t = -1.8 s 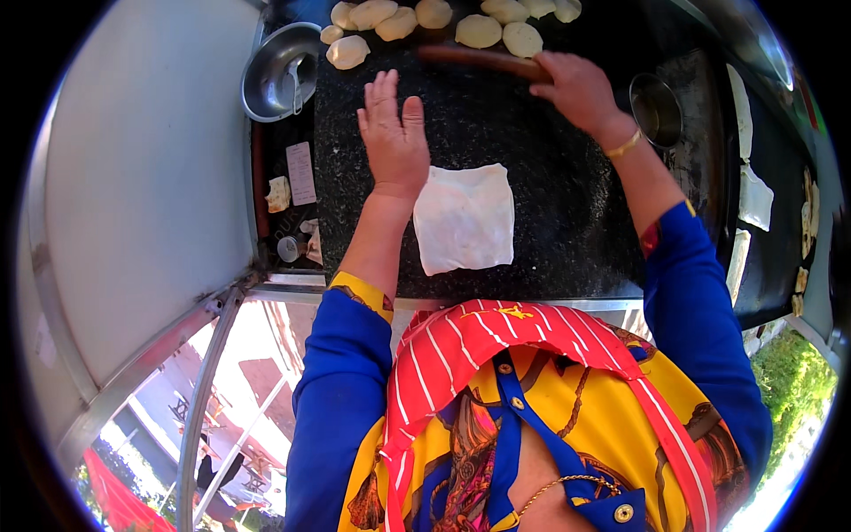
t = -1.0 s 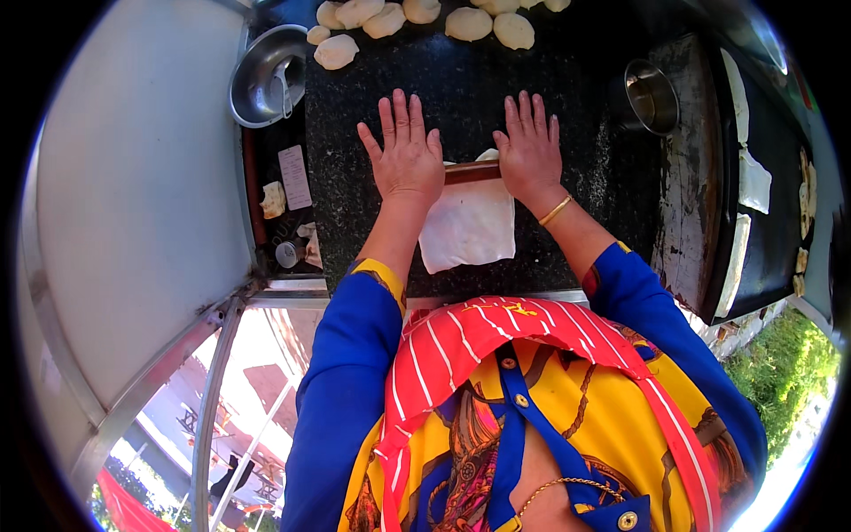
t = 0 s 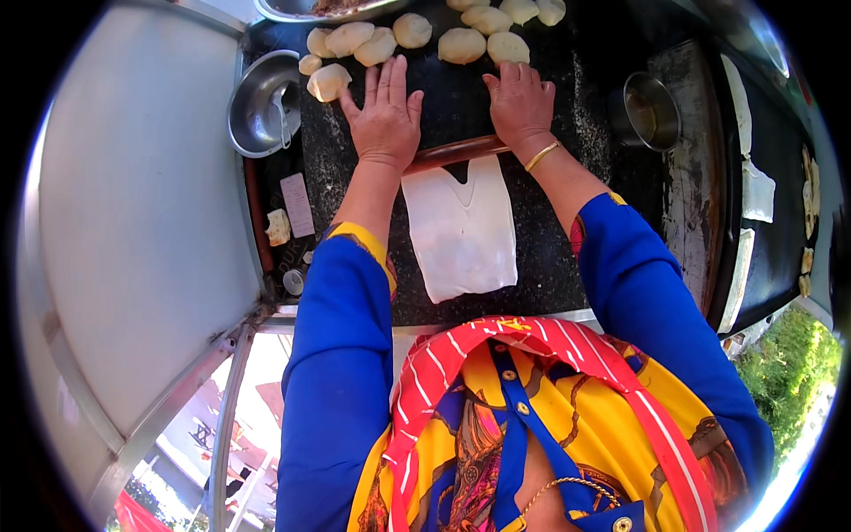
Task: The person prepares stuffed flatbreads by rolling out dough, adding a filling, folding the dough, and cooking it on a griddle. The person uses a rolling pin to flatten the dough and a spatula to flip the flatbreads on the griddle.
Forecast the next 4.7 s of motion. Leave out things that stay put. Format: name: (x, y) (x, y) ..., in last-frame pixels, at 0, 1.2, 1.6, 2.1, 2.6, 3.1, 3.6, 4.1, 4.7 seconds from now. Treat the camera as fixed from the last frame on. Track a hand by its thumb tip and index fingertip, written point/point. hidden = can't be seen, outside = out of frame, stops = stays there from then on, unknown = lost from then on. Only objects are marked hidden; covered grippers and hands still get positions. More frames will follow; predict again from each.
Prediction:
wooden rolling pin: (456, 152) (474, 212) (468, 180) (462, 149) (464, 137) (445, 103) (458, 185) (466, 179) (464, 137)
raw stuffed dough sheet: (461, 229) (472, 232) (467, 228) (462, 219) (462, 213) (460, 210) (459, 214) (463, 215) (461, 206)
left hand: (421, 103)/(409, 74) (439, 191)/(419, 150) (437, 165)/(417, 122) (436, 126)/(408, 81) (444, 120)/(422, 72) (418, 129)/(413, 105) (422, 174)/(395, 136) (437, 166)/(420, 120) (425, 113)/(406, 76)
right hand: (485, 98)/(496, 79) (513, 169)/(512, 130) (507, 143)/(509, 103) (496, 103)/(502, 64) (488, 102)/(494, 64) (487, 115)/(490, 94) (498, 152)/(506, 114) (493, 136)/(503, 94) (489, 89)/(507, 51)

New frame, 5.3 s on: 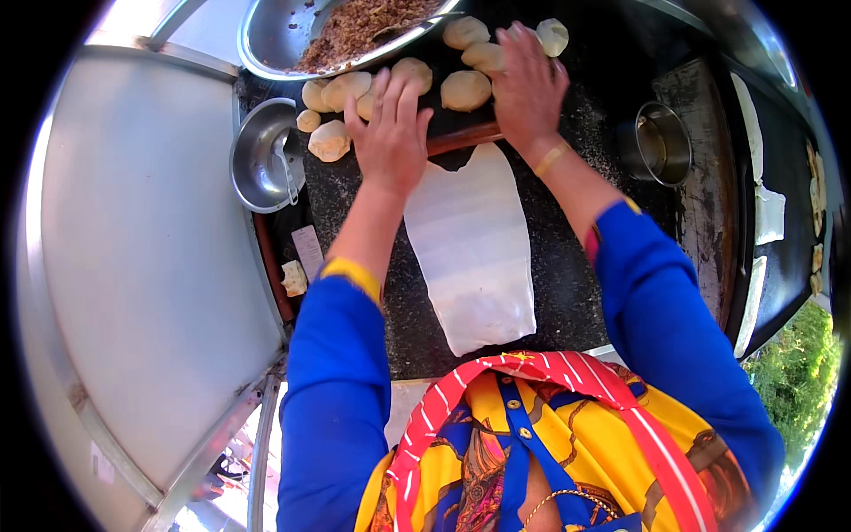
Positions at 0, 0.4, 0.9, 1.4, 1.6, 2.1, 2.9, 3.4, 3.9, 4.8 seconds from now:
raw stuffed dough sheet: (473, 250) (474, 255) (484, 314) (490, 321) (488, 317) (487, 322) (492, 360) (489, 330) (491, 336) (494, 335)
left hand: (420, 115)/(413, 87) (423, 157)/(408, 147) (433, 264)/(429, 266) (465, 370)/(464, 367) (467, 375)/(467, 365) (438, 285)/(437, 274) (460, 394)/(464, 377) (455, 283)/(454, 272) (468, 306)/(464, 292) (481, 296)/(480, 285)
right hand: (494, 77)/(501, 45) (485, 148)/(493, 146) (540, 232)/(542, 222) (542, 349)/(541, 350) (542, 351)/(536, 351) (526, 252)/(526, 233) (546, 335)/(550, 327) (507, 266)/(509, 256) (503, 281)/(501, 275) (484, 267)/(486, 258)

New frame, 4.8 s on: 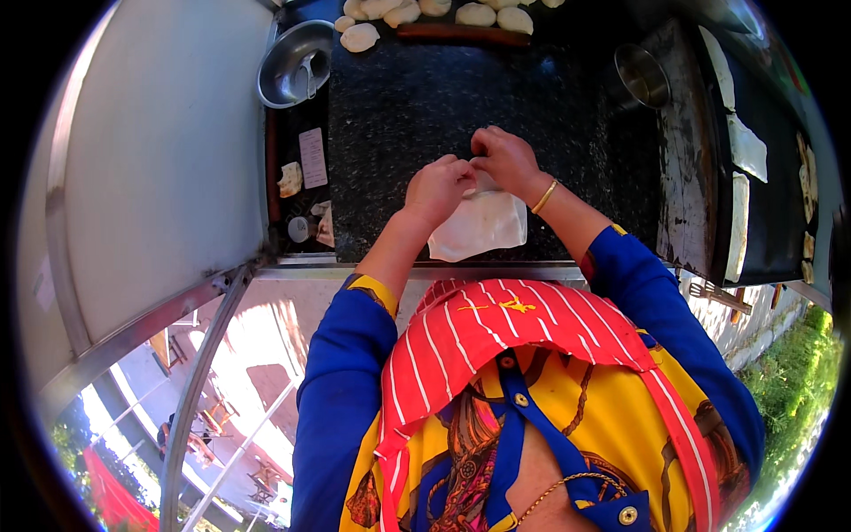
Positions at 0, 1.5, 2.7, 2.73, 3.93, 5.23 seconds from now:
wooden rolling pin: (464, 33) (475, 185) (459, 53) stops
raw stuffed dough sheet: (479, 222) (477, 212) (476, 221) (476, 225) (479, 222) (543, 282)
left hand: (470, 187)/(469, 178) (432, 192)/(423, 161) (434, 201)/(431, 198) (433, 213)/(430, 211) (494, 197)/(494, 180) (491, 182)/(509, 212)
right hand: (475, 163)/(479, 154) (521, 188)/(517, 161) (512, 180)/(514, 178) (517, 190)/(519, 187) (529, 192)/(533, 176) (557, 293)/(556, 252)

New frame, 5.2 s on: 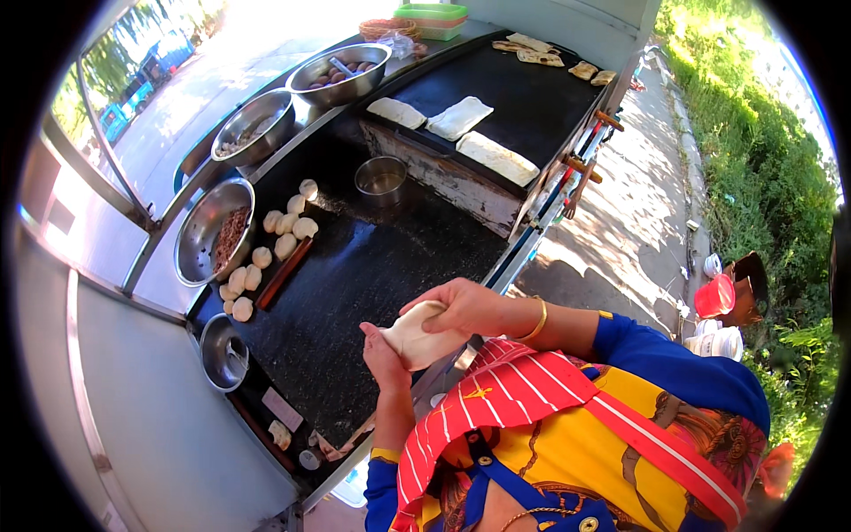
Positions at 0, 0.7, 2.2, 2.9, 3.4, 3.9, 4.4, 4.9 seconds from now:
raw stuffed dough sheet: (423, 335) (514, 95) (506, 151) stops
metal slotted tongs: hidden hidden hidden hidden (617, 89) (650, 160) (620, 144) (618, 155)
wire grill rack with wooden handle: (578, 166) (578, 166) (578, 166) (578, 166) (578, 166) (572, 159) (569, 162) (605, 186)
pale speckled flatbread: (499, 157) (488, 163) (537, 118) stops
left hand: (357, 322)/(386, 328) (476, 48)/(459, 71) (476, 102)/(456, 111) (406, 209)/(397, 212) (550, 233)/(542, 242) (565, 180)/(567, 191) (560, 186)/(564, 195) (630, 243)/(631, 253)
right hand: (426, 329)/(406, 313) (505, 181)/(485, 151) (541, 170)/(527, 170) (590, 184)/(583, 179) (650, 107)/(638, 89) (667, 181)/(659, 187) (643, 139)/(632, 157) (635, 151)/(635, 163)

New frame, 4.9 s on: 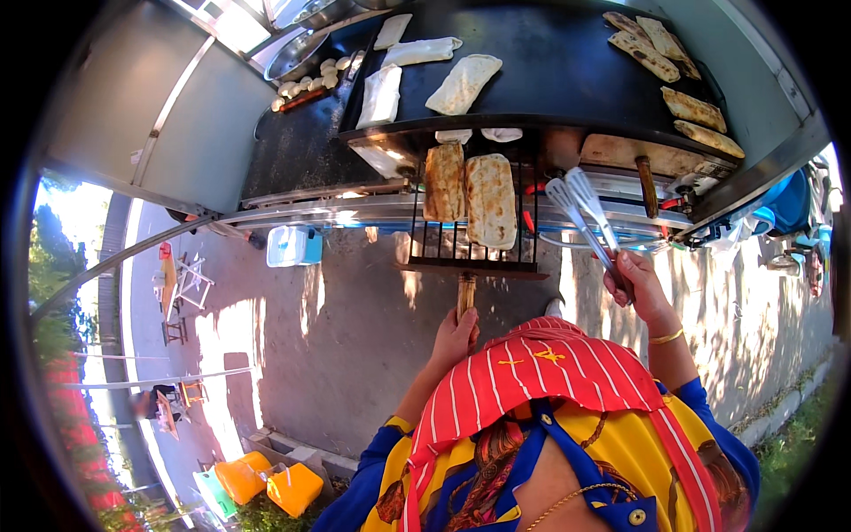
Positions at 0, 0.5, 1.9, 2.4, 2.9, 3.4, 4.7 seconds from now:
metal slotted tongs: (592, 226) (526, 238) (478, 287) (470, 260) (550, 144) (450, 192) (467, 265)
wire grill rack with wooden handle: (473, 213) (464, 260) (466, 248) (473, 246) (464, 245) (461, 244) (439, 270)
brown-spotted flatbread: (491, 201) (485, 258) (611, 62) stops
golden-brown flatbread: (444, 182) (444, 182) (444, 182) (443, 230) (610, 96) stops
lightly toasted long flatbread: (453, 136) (453, 136) (453, 136) (453, 136) (453, 136) (450, 152) (425, 262)
left hand: (472, 307)/(473, 319) (464, 352)/(465, 360) (463, 363)/(458, 367) (466, 360)/(461, 363) (463, 363)/(461, 368) (473, 357)/(469, 362) (472, 352)/(468, 358)
right hand: (621, 249)/(606, 263) (555, 252)/(557, 260) (506, 290)/(513, 306) (506, 271)/(512, 284) (580, 157)/(565, 179) (454, 203)/(454, 217) (500, 303)/(520, 301)

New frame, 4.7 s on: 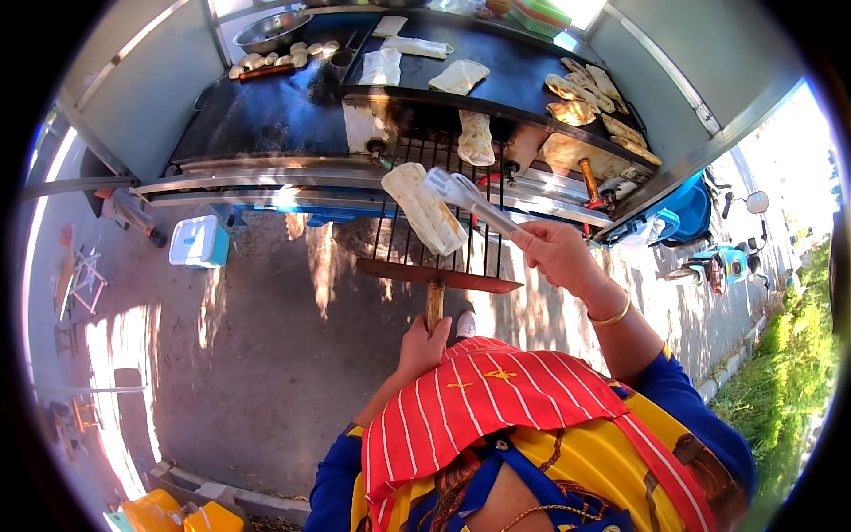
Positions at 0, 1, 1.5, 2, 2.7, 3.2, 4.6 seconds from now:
metal slotted tongs: (476, 206) (509, 195) (522, 241) (527, 126) (472, 84) (483, 112) (405, 21)
wire grill rack with wooden handle: (443, 213) (437, 217) (440, 213) (438, 209) (432, 227) (432, 236) (431, 249)
pale speckled flatbread: (460, 76) (460, 76) (460, 76) (460, 76) (448, 68) (437, 100) (438, 124)
lightly charred flatbread: (476, 138) (488, 171) (474, 199) stops
left hand: (448, 318)/(438, 330) (440, 326)/(429, 335) (442, 319)/(432, 332) (440, 320)/(428, 334) (435, 334)/(423, 344) (435, 349)/(422, 354) (437, 349)/(421, 355)
right hand: (512, 235)/(520, 242) (526, 221)/(531, 194) (547, 281)/(558, 249) (566, 151)/(559, 159) (486, 85)/(489, 100) (525, 117)/(520, 132) (412, 19)/(414, 29)

